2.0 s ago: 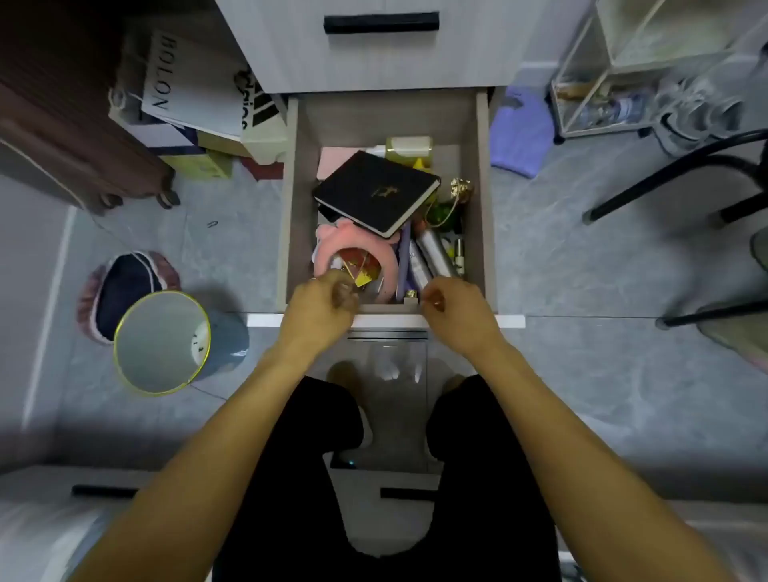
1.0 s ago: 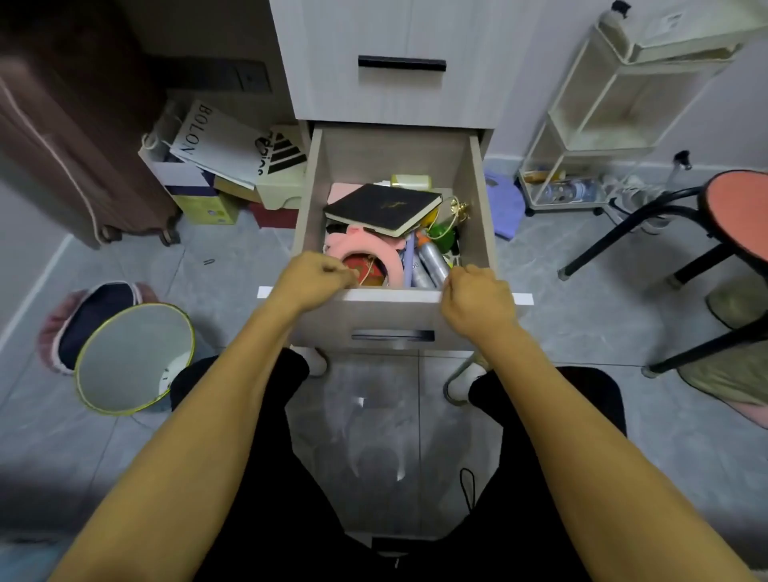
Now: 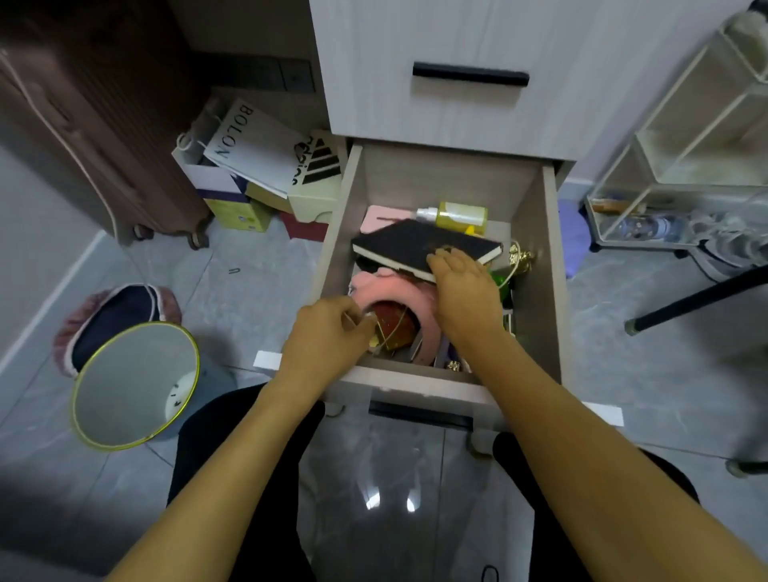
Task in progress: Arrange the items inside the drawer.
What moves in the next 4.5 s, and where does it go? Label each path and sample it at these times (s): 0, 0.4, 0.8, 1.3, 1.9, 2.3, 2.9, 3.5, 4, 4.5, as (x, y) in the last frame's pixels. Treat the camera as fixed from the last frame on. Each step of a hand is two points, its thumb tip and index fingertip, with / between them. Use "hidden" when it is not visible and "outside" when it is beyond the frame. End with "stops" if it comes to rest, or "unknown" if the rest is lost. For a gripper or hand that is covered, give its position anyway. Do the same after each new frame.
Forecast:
black notebook: (422, 247) (436, 268) (431, 206) (433, 210) (425, 227) (436, 217) (434, 184) (427, 210) (431, 200) (434, 197)
yellow spray bottle: (460, 216) (460, 216) (460, 216) (460, 216) (460, 216) (460, 216) (442, 212) (447, 235) (463, 229) (482, 221)
left hand: (370, 318)/(364, 327) (376, 280)/(392, 257) (383, 222)/(385, 179) (405, 225)/(395, 228) (410, 252)/(399, 249) (399, 207)/(385, 187) (396, 174)/(386, 165) (382, 188)/(377, 186) (382, 182)/(380, 179) (392, 173)/(387, 168)
right hand: (438, 284)/(431, 253) (479, 290)/(470, 267) (508, 225)/(502, 213) (496, 229)/(486, 213) (492, 240)/(480, 224) (503, 233)/(493, 220) (450, 217)/(446, 216) (423, 243)/(447, 247) (429, 247)/(425, 230) (392, 252)/(397, 218)

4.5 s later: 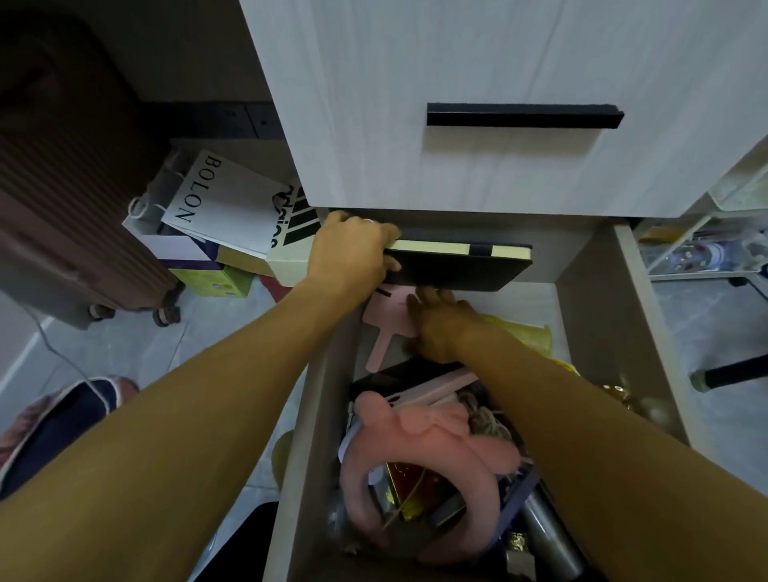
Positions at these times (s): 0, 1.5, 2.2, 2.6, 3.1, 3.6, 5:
black notebook: (454, 264) (468, 284) (464, 282) (493, 295) (499, 301) (487, 314) (540, 383)
pink hand mirror: (390, 314) (398, 361) (396, 350) (432, 348) (479, 351) (486, 365) (476, 304)
left hand: (399, 248)/(390, 242) (396, 267)/(388, 252) (396, 267)/(389, 247) (390, 282)/(386, 267) (406, 311)/(403, 239) (406, 356)/(414, 263) (418, 309)/(423, 308)
right hand: (406, 346)/(407, 295) (410, 365)/(426, 315) (383, 360)/(432, 315) (431, 358)/(450, 346) (476, 348)/(490, 332) (484, 342)/(506, 309) (515, 304)/(532, 276)

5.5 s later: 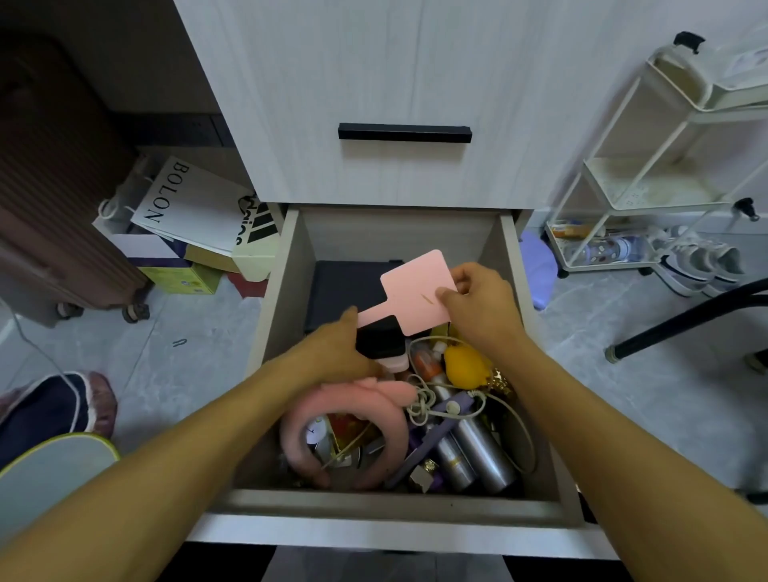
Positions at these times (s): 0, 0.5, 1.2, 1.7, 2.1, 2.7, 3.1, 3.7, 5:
pink hand mirror: (415, 293) (407, 301) (350, 290) (343, 275) (340, 297) stops
black phone: (379, 340) (379, 340) (379, 340) (379, 340) (366, 348) (351, 342) (354, 306) (355, 274) (337, 281)
pale pink phone case: (391, 362) (391, 362) (391, 362) (391, 362) (391, 362) (391, 362) (391, 362) (391, 362) (375, 274)
left hand: (387, 369)/(366, 311) (397, 279)/(399, 266) (344, 313)/(343, 317) (343, 328)/(363, 281) (330, 341)/(336, 333) (322, 334)/(328, 331) (324, 323)/(334, 305) (319, 266)/(322, 269) (328, 279)/(330, 262)
right hand: (444, 282)/(445, 281) (430, 285)/(420, 276) (418, 299)/(419, 295) (414, 306)/(414, 306) (391, 351)/(386, 333) (379, 353)/(389, 337) (392, 311)/(391, 300) (374, 301)/(397, 275) (419, 261)/(411, 266)

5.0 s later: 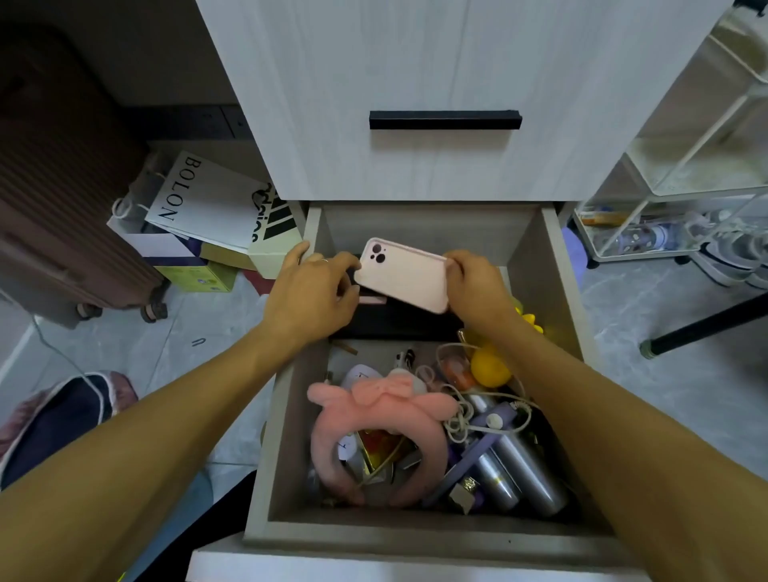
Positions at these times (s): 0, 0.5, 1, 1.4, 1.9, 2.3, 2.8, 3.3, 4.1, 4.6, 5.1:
pale pink phone case: (403, 275) (392, 273) (379, 271) (378, 270) (377, 268) (382, 272) stops
pink plush headband: (380, 413) (380, 413) (380, 413) (380, 413) (380, 413) (380, 413) (393, 393) (425, 432) (543, 449) stops
yellow spray bottle: (499, 307) (499, 307) (499, 307) (499, 307) (499, 307) (499, 307) (499, 307) (499, 307) (506, 305) (468, 278) (385, 304)
yellow rubber toy: (496, 358) (496, 358) (496, 358) (496, 358) (496, 358) (496, 358) (496, 358) (494, 350) (493, 360) (487, 359) (491, 305)
left hand: (355, 282)/(357, 263) (351, 281)/(353, 281) (351, 283)/(355, 283) (351, 284)/(354, 283) (350, 283)/(352, 283) (352, 301)/(349, 306) (362, 396)/(368, 351) (399, 410)/(413, 362) (503, 317)/(477, 322) (474, 269)/(459, 270) (377, 289)/(380, 295)
right hand: (452, 260)/(443, 266) (393, 292)/(425, 268) (395, 288)/(420, 263) (389, 292)/(426, 267) (393, 292)/(420, 270) (441, 338)/(431, 328) (443, 431)/(436, 384) (502, 370)/(487, 351) (515, 379)/(489, 329) (531, 396)/(508, 351) (481, 378)/(473, 368)

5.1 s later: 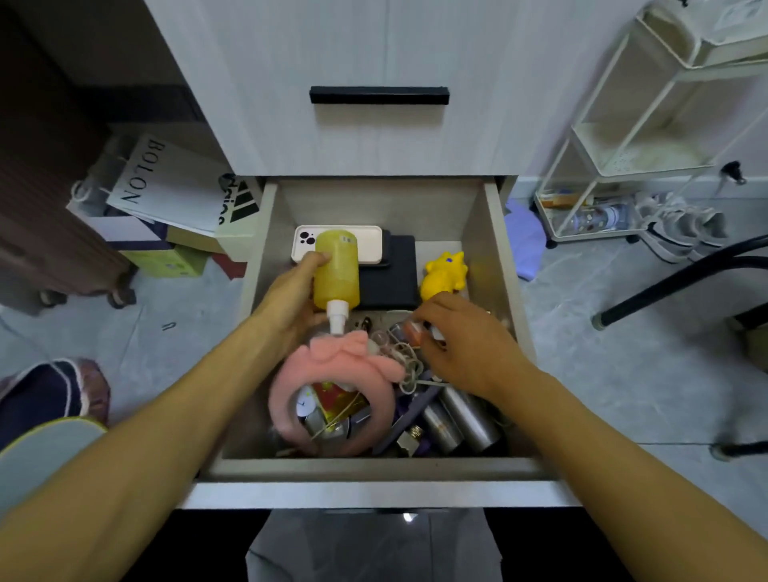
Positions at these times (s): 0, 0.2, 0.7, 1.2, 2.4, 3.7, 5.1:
pink plush headband: (336, 366) (336, 366) (343, 352) (382, 333) (386, 343) (386, 343) (352, 328)
yellow spray bottle: (337, 272) (322, 286) (318, 306) (332, 290) (434, 230) (452, 232) (452, 232)
frosted perfume bottle with gold top: hidden hidden (441, 329) hidden hidden hidden (428, 345)
left hand: (329, 258)/(333, 264) (314, 264)/(322, 279) (327, 324)/(317, 275) (337, 287)/(331, 269) (432, 243)/(427, 211) (391, 294)/(384, 317) (343, 333)/(367, 283)
right hand: (422, 335)/(417, 328) (391, 338)/(388, 335) (346, 367)/(372, 356) (421, 351)/(436, 340) (461, 299)/(437, 264) (452, 324)/(445, 311) (441, 341)/(453, 324)

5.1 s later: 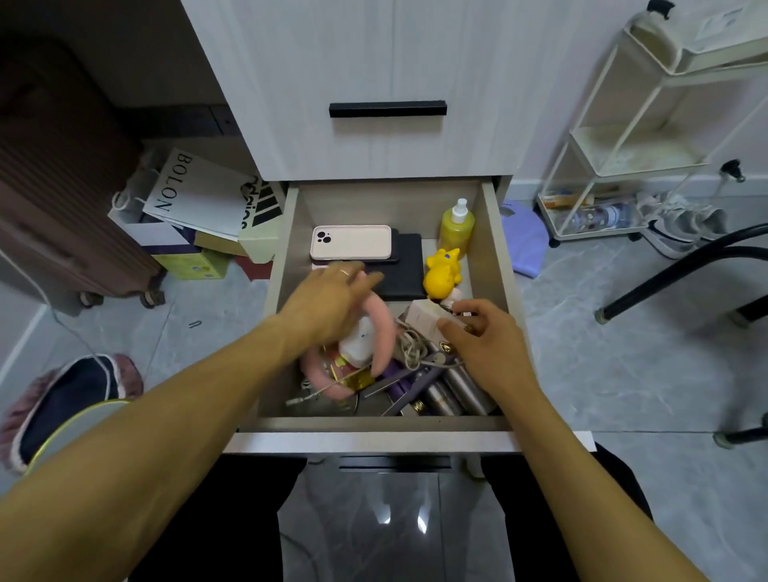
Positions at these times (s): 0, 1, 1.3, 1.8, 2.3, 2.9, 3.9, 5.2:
pink plush headband: (366, 310) (330, 309) (330, 309) (330, 309) (330, 309) (330, 309) (391, 275) (397, 326)
frosted perfume bottle with gold top: (432, 322) (410, 304) (392, 299) (391, 335) (398, 327) (326, 349) (307, 330) (362, 365)
coiled white cable: (410, 346) (410, 346) (390, 360) (404, 375) (407, 378) (407, 378) (407, 378) hidden
left hand: (358, 316)/(378, 273) (422, 305)/(410, 311) (399, 293)/(389, 311) (407, 331)/(389, 342) (413, 327)/(401, 327) (327, 362)/(342, 318) (316, 348)/(311, 321) (369, 389)/(367, 357)
right hand: (443, 318)/(453, 305) (447, 335)/(444, 343) (419, 348)/(410, 353) (448, 356)/(441, 371) (456, 321)/(447, 326) (396, 408)/(389, 355) (425, 331)/(425, 324) (374, 356)/(377, 340)

